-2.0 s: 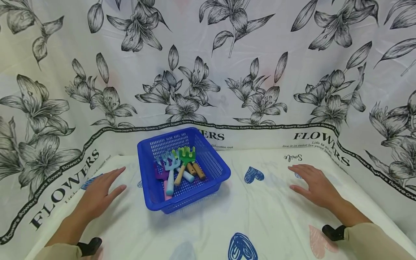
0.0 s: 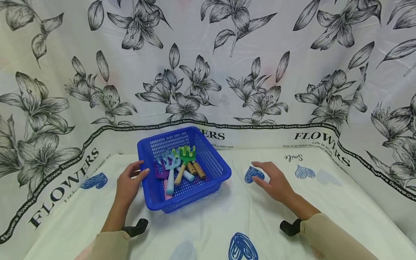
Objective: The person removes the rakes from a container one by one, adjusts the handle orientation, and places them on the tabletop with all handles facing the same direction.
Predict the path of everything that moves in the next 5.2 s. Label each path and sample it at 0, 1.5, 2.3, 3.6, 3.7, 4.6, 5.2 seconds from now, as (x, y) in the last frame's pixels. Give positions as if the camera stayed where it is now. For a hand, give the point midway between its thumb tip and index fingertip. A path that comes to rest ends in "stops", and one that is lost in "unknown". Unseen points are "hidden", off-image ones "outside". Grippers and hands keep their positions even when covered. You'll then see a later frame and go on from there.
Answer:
right hand: (248, 172) (196, 162) (185, 161) (170, 170) (169, 173) (169, 182) (174, 176)

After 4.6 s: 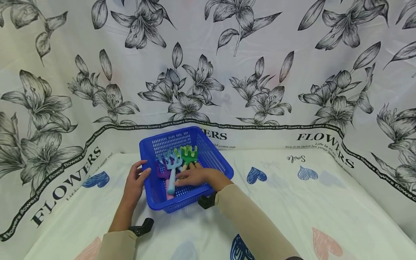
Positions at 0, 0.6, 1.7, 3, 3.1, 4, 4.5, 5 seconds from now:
dark green rake with pale wooden handle: (185, 165) (186, 165) (191, 156) (203, 155) (207, 153) (233, 147) (239, 160) (235, 161)
right hand: (170, 182) (176, 175) (187, 156) (215, 148) (219, 147) (241, 148) (240, 159) (236, 163)

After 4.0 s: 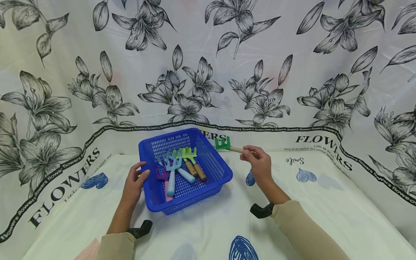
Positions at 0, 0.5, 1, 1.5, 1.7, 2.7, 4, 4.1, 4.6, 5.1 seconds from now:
dark green rake with pale wooden handle: (232, 148) (238, 161) (235, 162) stops
right hand: (240, 149) (239, 161) (235, 165) (232, 172) (231, 173) (231, 170) (207, 147) (205, 148) (192, 155) (186, 168)

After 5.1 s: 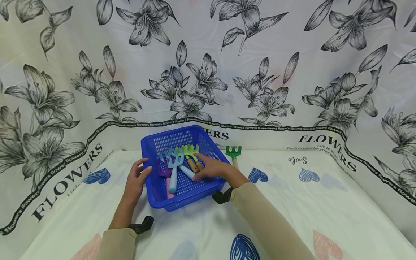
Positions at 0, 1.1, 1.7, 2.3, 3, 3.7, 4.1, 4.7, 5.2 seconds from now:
lime green rake with brown wooden handle: (198, 163) (198, 162) (197, 162) (197, 159) (199, 155) (202, 147) (207, 138) (226, 138) (242, 149)
right hand: (188, 165) (188, 174) (188, 179) (188, 165) (193, 156) (206, 143) (214, 140) (236, 143) (250, 150)

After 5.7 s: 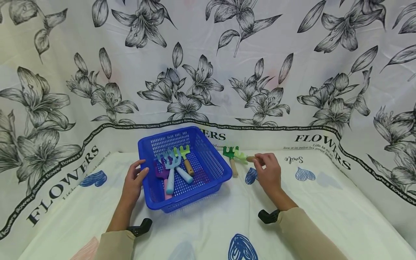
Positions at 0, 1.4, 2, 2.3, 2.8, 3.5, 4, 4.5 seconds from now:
right hand: (251, 158) (251, 174) (248, 176) (248, 176) (248, 171) (231, 160) (215, 158) (202, 160)

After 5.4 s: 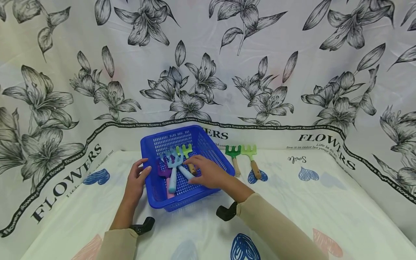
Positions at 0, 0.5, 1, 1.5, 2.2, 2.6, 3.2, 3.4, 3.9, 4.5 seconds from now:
light blue rake: (174, 171) (174, 171) (174, 172) (176, 169) (179, 162) (180, 159) (186, 159) (187, 159) (188, 152) (192, 143)
right hand: (181, 173) (167, 181) (162, 186) (164, 183) (172, 165) (176, 159) (187, 155) (189, 154) (193, 150) (197, 145)

